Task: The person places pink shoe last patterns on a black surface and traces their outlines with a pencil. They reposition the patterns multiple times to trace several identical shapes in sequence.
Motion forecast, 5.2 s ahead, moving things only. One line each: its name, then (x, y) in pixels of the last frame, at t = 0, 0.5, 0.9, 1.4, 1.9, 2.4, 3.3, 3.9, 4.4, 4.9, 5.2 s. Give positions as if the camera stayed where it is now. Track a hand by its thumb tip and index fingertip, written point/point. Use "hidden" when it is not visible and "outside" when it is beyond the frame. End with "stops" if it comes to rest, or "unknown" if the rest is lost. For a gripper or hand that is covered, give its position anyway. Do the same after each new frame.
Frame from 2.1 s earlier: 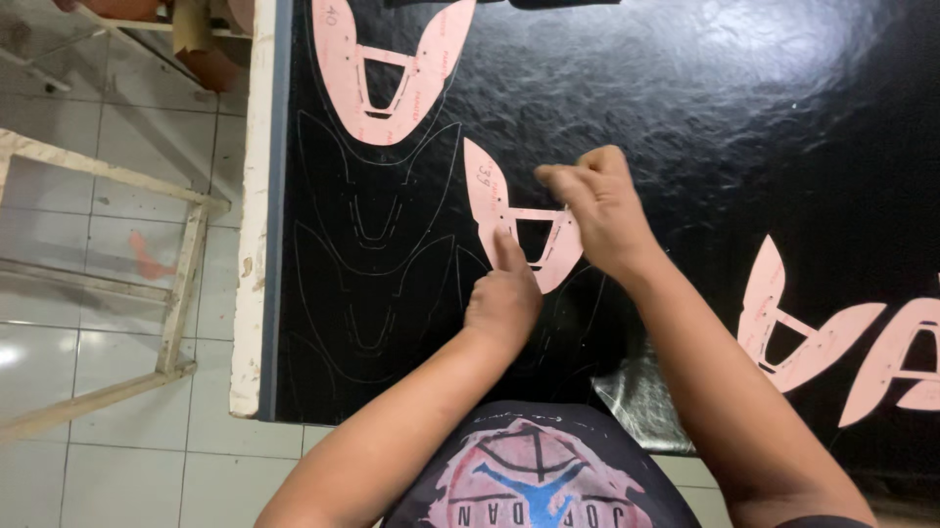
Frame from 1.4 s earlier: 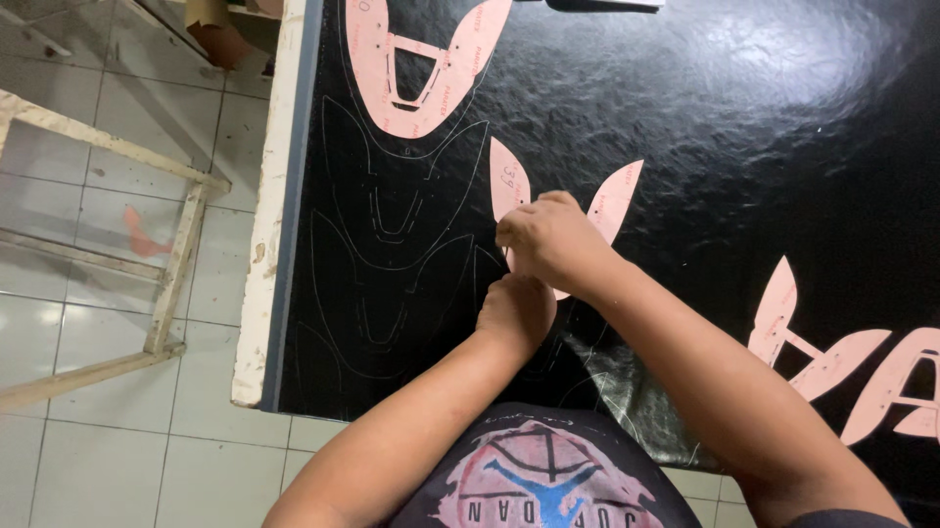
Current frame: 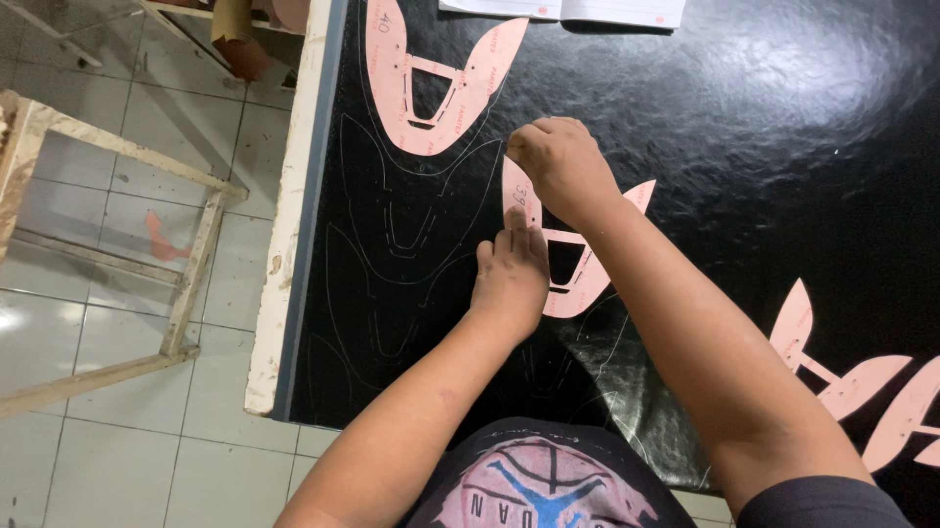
pink shoe pattern, size 39: (564, 236) (554, 234) (567, 248) (566, 250) (571, 253) (572, 252) (578, 251) (572, 256) stops
thin yellow tracing pen: hidden (552, 228) (566, 242) (565, 259) (590, 286) (592, 263) (629, 247) (616, 252) (663, 200) (676, 195) (656, 247)
left hand: (527, 267)/(526, 224) (528, 268)/(523, 239) (538, 291)/(530, 250) (537, 287)/(531, 246) (534, 283)/(533, 251) (541, 303)/(535, 257) (553, 288)/(586, 246) (553, 295)/(586, 255) (555, 291)/(592, 259) (555, 292)/(597, 253) (550, 295)/(590, 260)
right hand: (513, 151)/(517, 149) (554, 236)/(557, 232) (575, 243)/(576, 236) (571, 270)/(571, 260) (596, 292)/(594, 287) (598, 278)/(598, 264) (634, 251)/(638, 243) (618, 256)/(620, 253) (668, 200)/(667, 193) (684, 191)/(686, 190) (661, 253)/(661, 249)

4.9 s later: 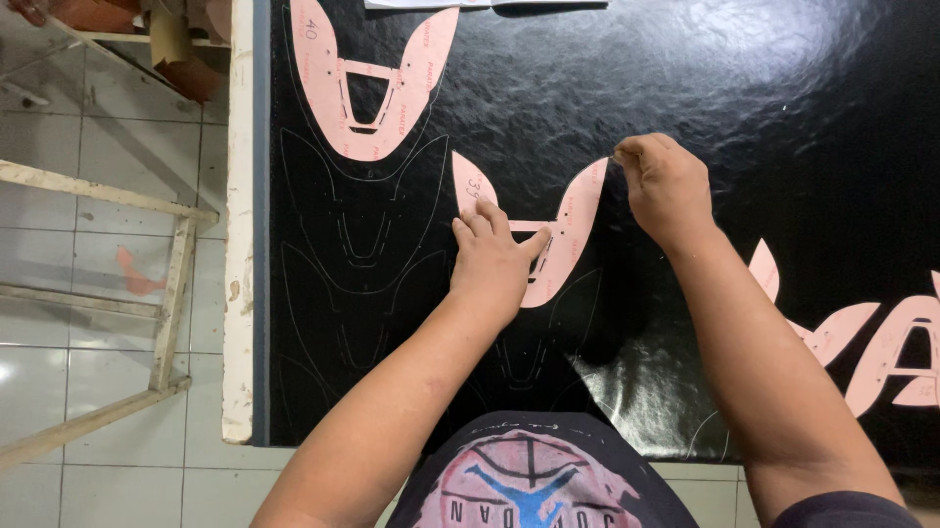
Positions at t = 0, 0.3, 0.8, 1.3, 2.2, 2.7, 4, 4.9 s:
thin yellow tracing pen: (614, 155) (599, 209) (547, 313) (553, 288) (563, 247) hidden (515, 282) (519, 280)
left hand: (511, 267)/(547, 223) (507, 271)/(542, 231) (498, 292)/(484, 232) (477, 252)/(483, 233) (500, 300)/(482, 232) (500, 301)/(480, 236) (500, 292)/(480, 226) (496, 284)/(482, 225)
right hand: (620, 151)/(622, 149) (605, 214)/(605, 211) (550, 326)/(546, 314) (494, 308)/(484, 299) (567, 253)/(567, 242) (549, 271)/(544, 262) (522, 294)/(520, 286) (514, 283)/(504, 269)

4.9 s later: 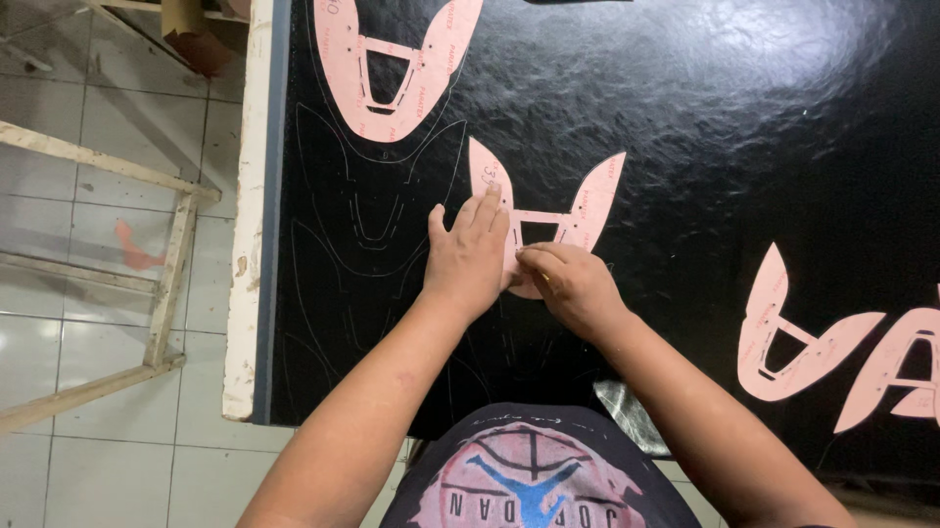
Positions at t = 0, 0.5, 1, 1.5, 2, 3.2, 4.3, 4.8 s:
thin yellow tracing pen: (538, 270) (532, 248) (527, 226) hidden hidden (591, 194) (594, 223) (657, 226)
left hand: (511, 273)/(502, 211) (510, 275)/(502, 212) (513, 252)/(497, 221) (514, 273)/(498, 223) (513, 270)/(498, 220) (519, 277)/(501, 212) (524, 285)/(530, 217) (516, 273)/(512, 213)
right hand: (532, 273)/(523, 257) (517, 283)/(522, 267) (529, 234)/(528, 220) (522, 263)/(520, 250) (512, 223)/(511, 215) (597, 193)/(594, 186) (595, 231)/(595, 223) (649, 219)/(630, 207)

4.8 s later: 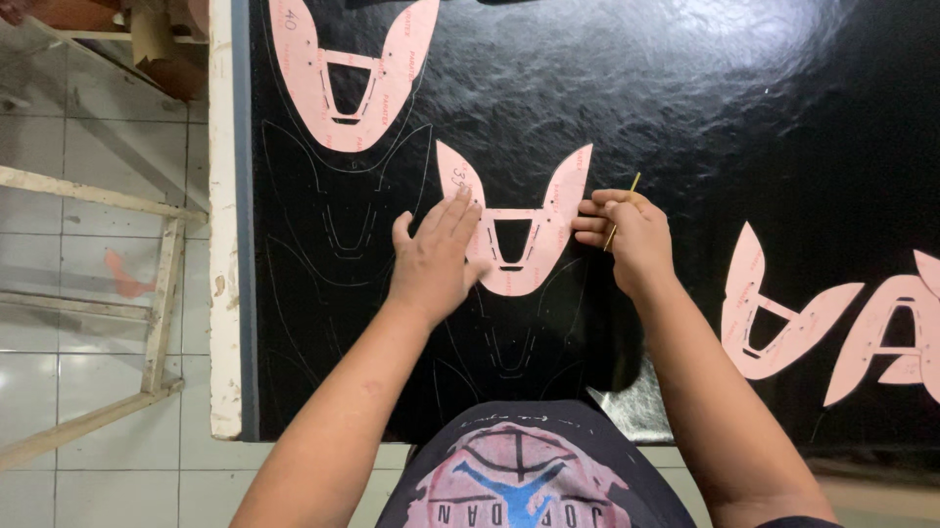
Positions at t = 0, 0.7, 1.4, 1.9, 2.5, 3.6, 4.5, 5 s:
pink shoe pattern, size 39: (513, 214) (519, 209) (550, 166) (540, 94) (534, 92) stops
pink shoe pattern, size 40: (350, 60) (350, 60) (350, 60) (309, 52) stops
thin yellow tracing pen: (623, 211) (611, 190) (635, 162) (633, 81) (626, 78) (625, 78) (624, 82) (596, 67)
left hand: (486, 269)/(476, 209) (522, 284)/(480, 190) (481, 187)/(454, 141) (395, 135)/(369, 103) (480, 129)/(458, 73) (482, 129)/(462, 80) (483, 131)/(460, 78) (500, 137)/(474, 98)
right hand: (614, 205)/(595, 195) (603, 182)/(585, 194) (612, 171)/(607, 175) (602, 87)/(608, 89) (602, 92)/(614, 68) (601, 99)/(610, 63) (601, 101)/(611, 65) (589, 68)/(592, 64)

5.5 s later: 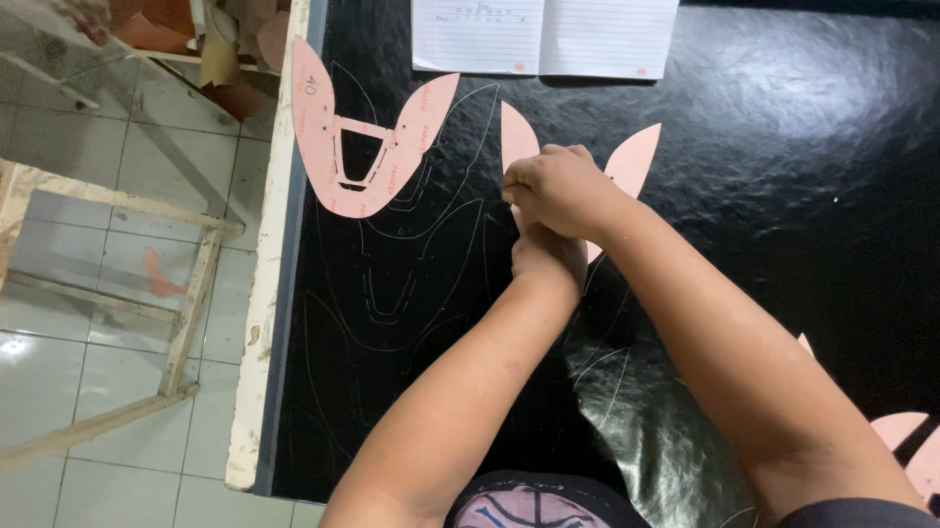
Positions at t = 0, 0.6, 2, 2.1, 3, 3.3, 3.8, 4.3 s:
thin yellow tracing pen: hidden hidden (563, 173) (568, 172) (605, 187) (614, 175) (613, 180) (660, 119)
left hand: (571, 252)/(565, 219) (546, 228)/(529, 204) (536, 213)/(536, 195) (535, 213)/(536, 196) (536, 218)/(535, 200) (546, 220)/(567, 182) (550, 222)/(580, 179) (549, 224)/(584, 180)
right hand: (507, 197)/(509, 198) (503, 95)/(503, 100) (566, 171)/(565, 166) (570, 171)/(570, 166) (601, 194)/(603, 194) (615, 173)/(619, 172) (616, 180)/(618, 178) (660, 118)/(661, 111)

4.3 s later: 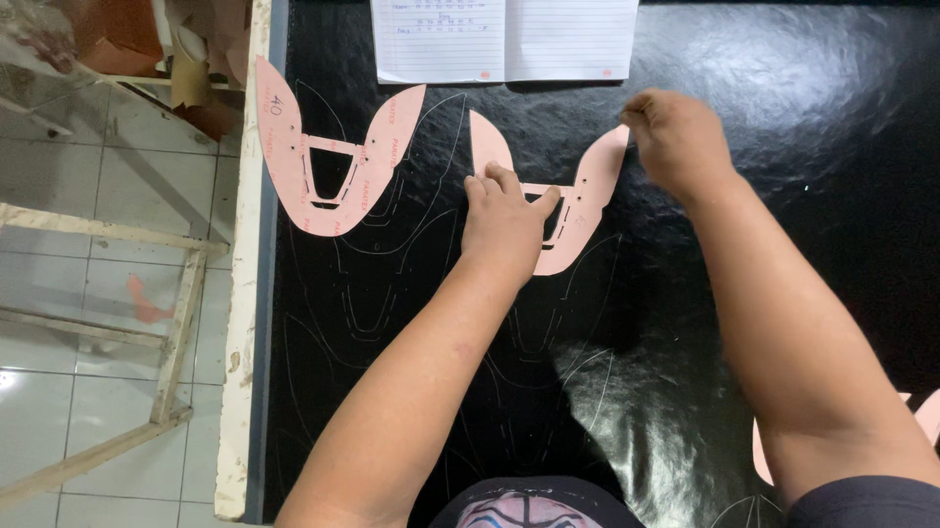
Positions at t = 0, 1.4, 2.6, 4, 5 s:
thin yellow tracing pen: (626, 117) (554, 274) (545, 244) (586, 223) (571, 204)
left hand: (523, 229)/(555, 183) (512, 245)/(503, 203) stops
right hand: (625, 117)/(627, 109) (559, 284)/(554, 275) (551, 250)/(550, 242) (576, 229)/(577, 220) (563, 211)/(568, 203)

